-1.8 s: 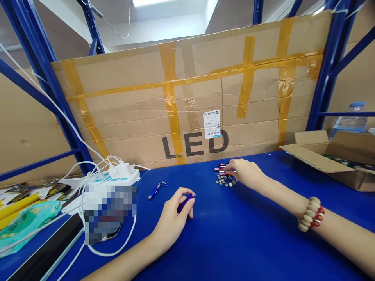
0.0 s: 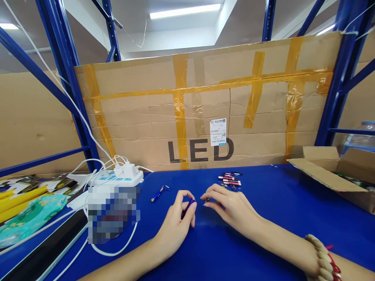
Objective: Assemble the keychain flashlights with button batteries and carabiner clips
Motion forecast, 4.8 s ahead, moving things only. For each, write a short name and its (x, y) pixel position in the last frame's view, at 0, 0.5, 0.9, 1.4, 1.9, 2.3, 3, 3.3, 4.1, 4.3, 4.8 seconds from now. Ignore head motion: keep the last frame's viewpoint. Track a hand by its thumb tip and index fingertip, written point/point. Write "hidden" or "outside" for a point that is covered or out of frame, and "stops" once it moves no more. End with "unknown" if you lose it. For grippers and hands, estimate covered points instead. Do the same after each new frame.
blue flashlight body: (188, 207) (187, 205) (187, 207) (185, 206) (184, 202) (184, 203) (189, 206) (192, 207) (198, 217) (198, 220) (198, 217)
silver button battery: (207, 201) hidden hidden hidden (201, 214) (201, 215) (199, 211) (200, 204) (206, 214) (207, 219) (205, 215)
left hand: (196, 201)/(196, 201) (194, 199)/(193, 199) (194, 199)/(192, 200) (192, 198)/(190, 200) (190, 195)/(187, 199) (189, 197)/(187, 199) (193, 202)/(191, 202) (196, 205)/(194, 204) (203, 216)/(210, 223) (203, 218)/(211, 227) (202, 216)/(212, 212)
right hand: (207, 200)/(202, 200) (204, 214)/(203, 215) (201, 213)/(203, 215) (199, 214)/(203, 214) (197, 218)/(203, 216) (198, 220)/(204, 216) (200, 213)/(203, 213) (202, 202)/(203, 204) (204, 216)/(209, 216) (203, 222)/(209, 220) (200, 219)/(211, 224)

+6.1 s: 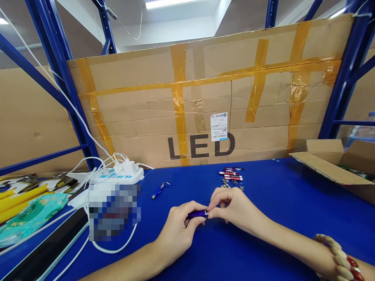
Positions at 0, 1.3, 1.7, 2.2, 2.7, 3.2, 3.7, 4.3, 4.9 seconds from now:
silver button battery: (207, 212) (205, 209) (207, 214) (207, 212) (206, 207) (206, 211) (203, 205) (208, 216) (207, 216)
left hand: (202, 216)/(210, 218) (205, 212)/(209, 212) (205, 215)/(204, 222) (204, 213)/(206, 219) (205, 210)/(203, 214) (203, 214)/(205, 222) (202, 206)/(206, 205) (206, 217)/(203, 222) (203, 218)/(202, 223)
right hand: (203, 214)/(208, 215) (209, 206)/(208, 208) (206, 213)/(208, 216) (203, 212)/(211, 224) (205, 207)/(207, 207) (203, 213)/(211, 219) (203, 208)/(207, 205) (208, 216)/(210, 216) (202, 217)/(209, 218)

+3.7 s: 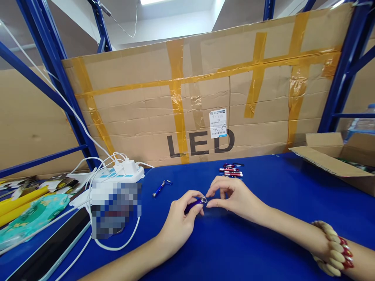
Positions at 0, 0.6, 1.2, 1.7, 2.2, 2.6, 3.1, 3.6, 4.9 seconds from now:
blue flashlight body: (194, 205) (199, 214) (200, 214) (198, 212) (198, 210) (198, 209) (191, 202) stops
silver button battery: (204, 201) (209, 211) (208, 212) (206, 210) hidden hidden hidden hidden hidden
left hand: (202, 202)/(207, 201) (206, 213)/(204, 218) (204, 213)/(203, 219) (204, 212)/(203, 217) (205, 209)/(207, 211) (206, 207)/(208, 208) (200, 196)/(204, 196) (202, 197)/(205, 199) (203, 197)/(204, 199)
right hand: (204, 204)/(207, 201) (208, 211)/(211, 211) (203, 213)/(210, 214) (203, 212)/(209, 214) (203, 207)/(210, 210) (203, 205)/(211, 207) (221, 174)/(225, 177) (233, 178)/(235, 181) (239, 184)/(233, 182)

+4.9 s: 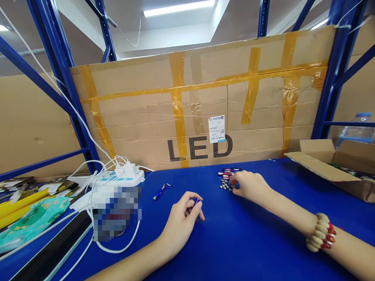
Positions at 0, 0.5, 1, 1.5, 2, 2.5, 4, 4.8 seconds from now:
blue flashlight body: (193, 205) (193, 204) (193, 204) (192, 204) (194, 208) (197, 209) (200, 214) (197, 210)
silver flashlight end cap with ring: hidden (224, 179) (219, 183) (218, 177) (212, 189) (205, 202) (208, 211) (206, 206)
left hand: (203, 200)/(204, 202) (202, 201)/(204, 203) (203, 200)/(205, 203) (203, 201)/(205, 204) (203, 205)/(204, 204) (205, 207)/(209, 211) (205, 212)/(208, 218) (203, 209)/(205, 213)
right hand: (237, 188)/(231, 186) (227, 181)/(220, 179) (222, 183)/(215, 182) (219, 178)/(211, 176) (209, 191)/(211, 190) (204, 204)/(206, 205) (206, 211)/(209, 210) (202, 209)/(206, 212)

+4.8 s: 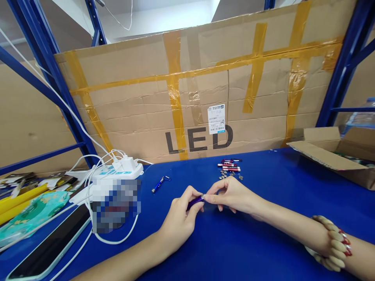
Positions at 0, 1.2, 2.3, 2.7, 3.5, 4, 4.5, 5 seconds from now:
silver flashlight end cap with ring: (203, 197) (207, 203) (202, 197) (207, 205) (202, 196) (194, 187) (193, 188) (191, 185)
left hand: (201, 200)/(202, 205) (205, 204)/(214, 212) (202, 200)/(204, 203) (206, 207)/(205, 212) (204, 197)/(205, 198) (199, 187)/(197, 196) (198, 187)/(196, 197) (196, 183)/(195, 194)
right hand: (200, 201)/(204, 203) (209, 202)/(208, 203) (203, 200)/(205, 196) (207, 202)/(210, 205) (210, 179)/(212, 179) (241, 163)/(235, 161) (235, 165)/(225, 163) (237, 165)/(229, 164)

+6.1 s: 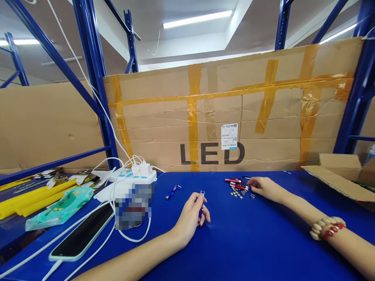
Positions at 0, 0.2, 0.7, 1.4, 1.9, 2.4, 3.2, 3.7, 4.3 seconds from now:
blue flashlight body: (200, 208) (201, 208) (201, 209) (197, 200) (198, 202) (198, 204) (202, 207) (211, 211) (207, 206)
silver flashlight end cap with ring: (202, 194) (203, 194) (204, 194) (197, 192) (198, 193) (198, 195) (202, 197) (215, 208) (210, 202)
purple carabiner clip: (247, 187) (247, 187) (249, 187) (217, 195) (213, 210) (213, 209) (217, 208) (218, 200) (215, 199)
left hand: (207, 190)/(206, 201) (207, 191)/(206, 202) (208, 190)/(207, 203) (213, 193)/(204, 203) (216, 198)/(203, 204) (213, 200)/(203, 206) (215, 202)/(209, 211) (219, 211)/(217, 221) (215, 204)/(215, 215)
right hand: (252, 187)/(247, 187) (248, 186)/(247, 187) (249, 185)/(249, 187) (219, 194)/(218, 195) (220, 209)/(214, 209) (217, 214)/(208, 208) (219, 207)/(218, 216) (225, 203)/(214, 199) (221, 204)/(211, 199)

